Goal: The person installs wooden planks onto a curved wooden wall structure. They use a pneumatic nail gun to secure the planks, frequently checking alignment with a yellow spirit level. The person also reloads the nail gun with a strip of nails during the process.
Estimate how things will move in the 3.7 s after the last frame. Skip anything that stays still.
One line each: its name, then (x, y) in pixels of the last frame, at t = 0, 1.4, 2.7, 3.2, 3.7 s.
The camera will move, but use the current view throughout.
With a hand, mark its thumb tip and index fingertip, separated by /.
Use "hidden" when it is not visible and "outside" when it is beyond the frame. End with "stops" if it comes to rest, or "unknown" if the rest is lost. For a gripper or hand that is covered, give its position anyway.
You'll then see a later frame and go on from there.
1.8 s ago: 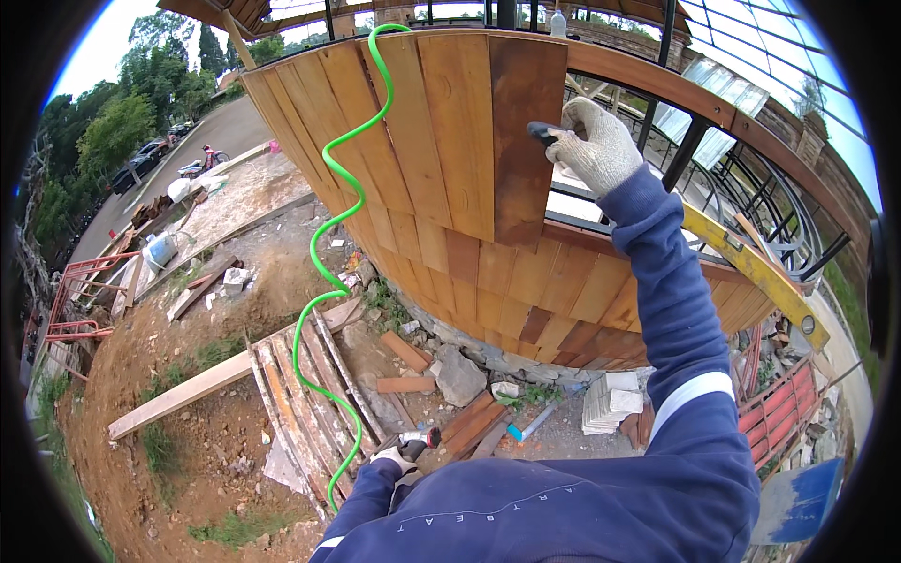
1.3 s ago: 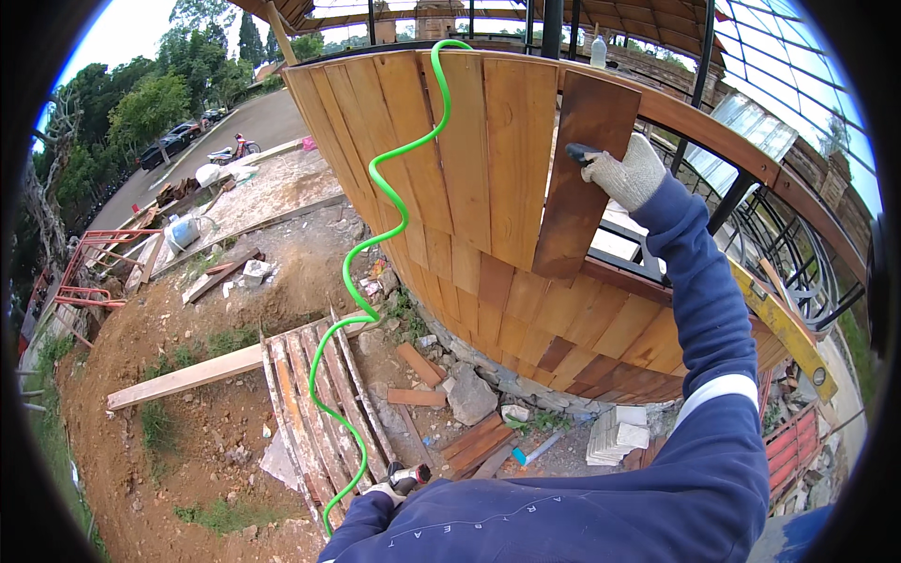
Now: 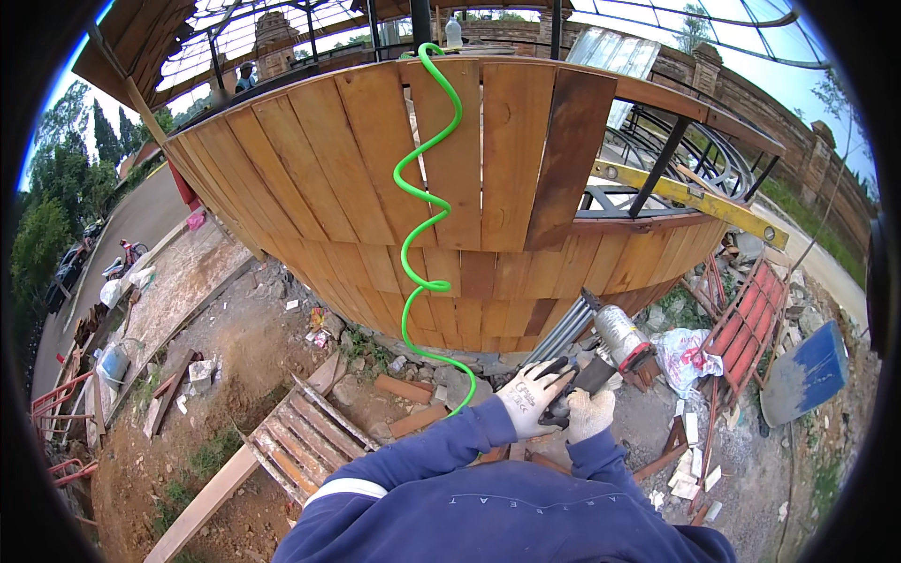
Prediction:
pneumatic nail gun: (598, 352) (552, 242) (591, 296) (653, 228) (649, 200)
left hand: (555, 420)/(569, 375) (565, 89)/(540, 48) (569, 89)/(569, 49) (560, 88)/(537, 53) (564, 91)/(539, 51)
right hand: (574, 391)/(576, 371) (551, 288)/(578, 236) (582, 320)/(579, 301) (617, 274)/(623, 256) (617, 248)/(618, 232)

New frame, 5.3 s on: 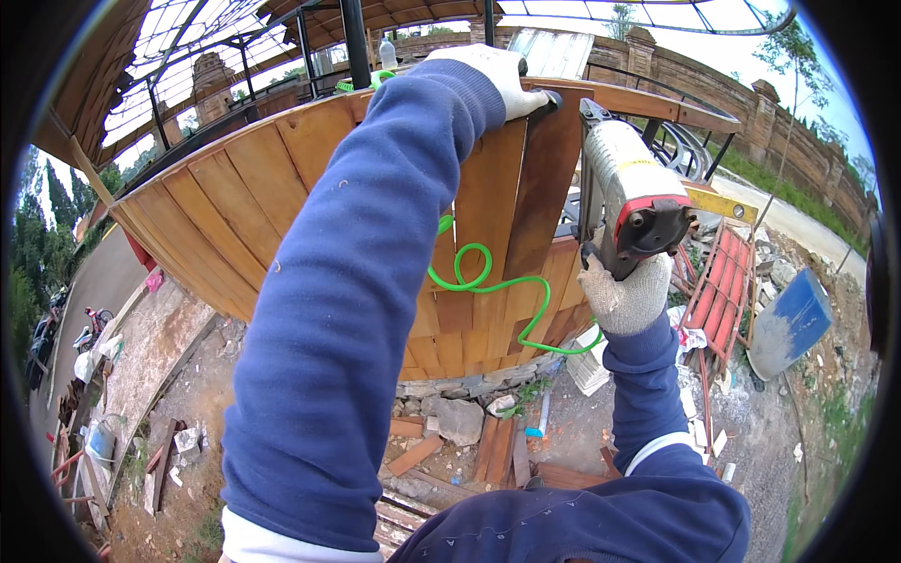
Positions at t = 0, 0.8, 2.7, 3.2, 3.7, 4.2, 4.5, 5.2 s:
pneumatic nail gun: (624, 197) (599, 199) (636, 461) (593, 441) (556, 462) (483, 470) (456, 469) (450, 477)
dark brown wooden plank: (546, 180) (564, 236) stops
green coiled air hose: (472, 270) (472, 270) (472, 270) (472, 270) (472, 270) (448, 450) (430, 463) (383, 466)
left hand: (536, 94)/(508, 67) (512, 21)/(495, 37) unknown
right hand: (588, 263)/(602, 219) (573, 273)/(582, 236) (624, 471)/(627, 468) (586, 436)/(583, 438) (554, 456)/(551, 457) (486, 465)/(481, 473) (468, 472)/(472, 476) (485, 460)/(488, 456)

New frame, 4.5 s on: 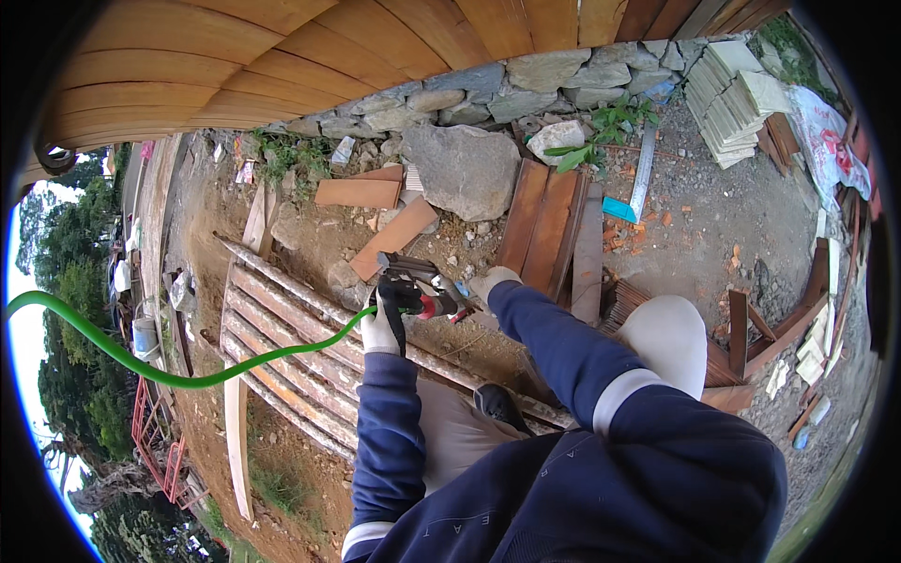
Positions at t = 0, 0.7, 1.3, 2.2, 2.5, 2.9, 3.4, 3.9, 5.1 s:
pneumatic nail gun: (429, 289) (424, 299) (433, 256) (427, 266) stops
reddish-brown wooden plank: (552, 229) (559, 222) (579, 273) hidden hidden hidden hidden hidden hidden
reddish-brown wooden planks: hidden (570, 226) (591, 292) hidden hidden hidden hidden hidden hidden
green coiled air hose: (183, 381) (188, 343) (142, 176) hidden hidden hidden hidden hidden hidden
left hand: (380, 280)/(404, 285) (372, 283)/(379, 281) (388, 216)/(395, 216) unknown
right hand: (470, 286)/(484, 292) (514, 258)/(523, 248) (610, 330)/(634, 235) unknown

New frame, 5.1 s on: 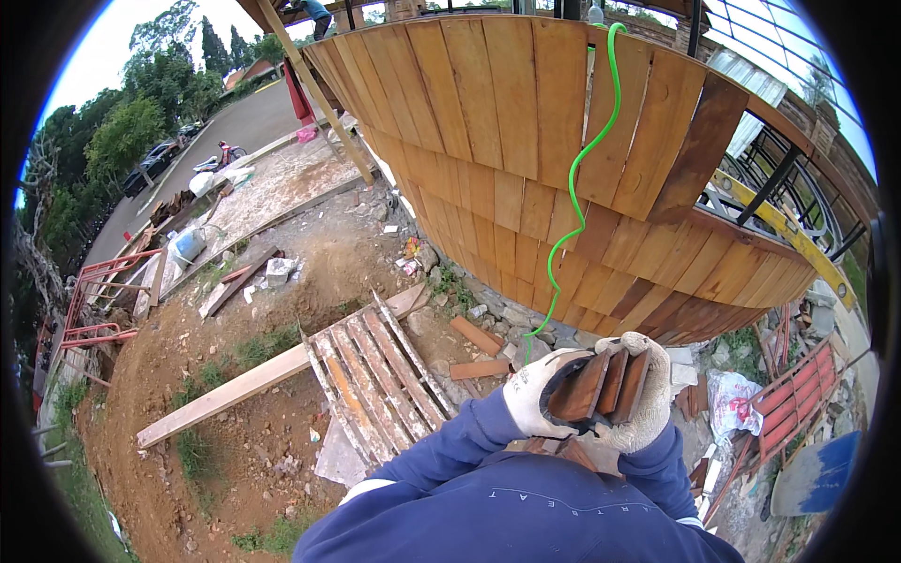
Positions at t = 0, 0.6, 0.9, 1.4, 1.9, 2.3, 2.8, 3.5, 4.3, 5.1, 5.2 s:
reddish-brown wooden plank: (577, 390) (542, 362) (498, 337) (529, 353) (573, 351) (585, 378) (610, 377) (623, 359) (686, 341) (795, 251) (809, 226)
reddish-brown wooden planks: (624, 384) (630, 403) (723, 350) (781, 385) (834, 317) (818, 252) (769, 234) (766, 232) (791, 252) stops
left hand: (575, 432)/(591, 354) (551, 430)/(559, 355) (523, 371)/(506, 287) (544, 371)/(537, 322) (583, 370)/(574, 324) (596, 392)/(568, 342) (581, 409)/(538, 355) (585, 385)/(549, 336) (645, 360)/(626, 322) (666, 404)/(669, 404) (662, 407)/(666, 406)
right hand: (586, 434)/(627, 342) (635, 431)/(670, 344) (682, 380)/(736, 317) (814, 417)/(838, 391) (850, 363)/(859, 373) (838, 300)/(839, 300) (786, 266)/(787, 266) (787, 272)/(785, 263) (685, 363)/(667, 323) (764, 279)/(806, 247) (775, 256)/(821, 232)

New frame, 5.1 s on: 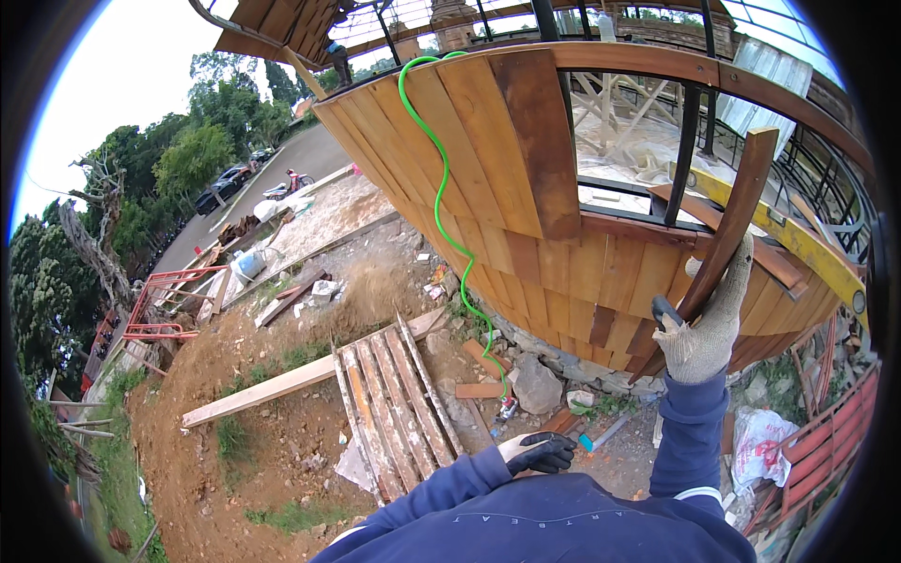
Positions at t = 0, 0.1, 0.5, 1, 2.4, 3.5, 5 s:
reddish-brown wooden plank: (722, 246) (737, 198) (717, 113) (692, 134) (677, 137) (628, 160) (615, 142)
left hand: (556, 443)/(572, 445) (553, 445)/(570, 446) (548, 446)/(564, 447) (545, 443)/(561, 444) (539, 434)/(555, 437) (510, 28)/(507, 12) (586, 73)/(587, 37)
right hand: (662, 295)/(747, 237) (676, 259)/(764, 203) (684, 148)/(750, 87) (666, 176)/(729, 115) (654, 186)/(726, 135) (640, 194)/(649, 163) (635, 181)/(647, 149)

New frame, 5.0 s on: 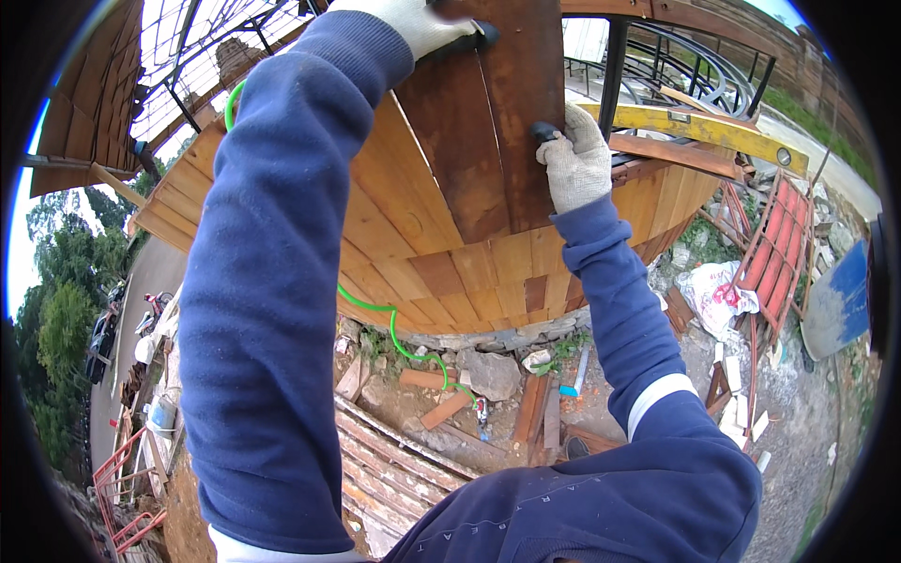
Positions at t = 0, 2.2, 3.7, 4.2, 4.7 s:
pneumatic nail gun: (481, 414) (481, 414) (496, 396) (487, 410) (548, 413)
reddish-brown wooden plank: (524, 106) (529, 166) hidden hidden (343, 109)
left hand: (483, 28)/outside outside unknown
right hand: (547, 141)/(550, 101) (529, 449)/(536, 447) (485, 403)/(489, 408) (463, 417)/(467, 420) (527, 427)/(524, 429)

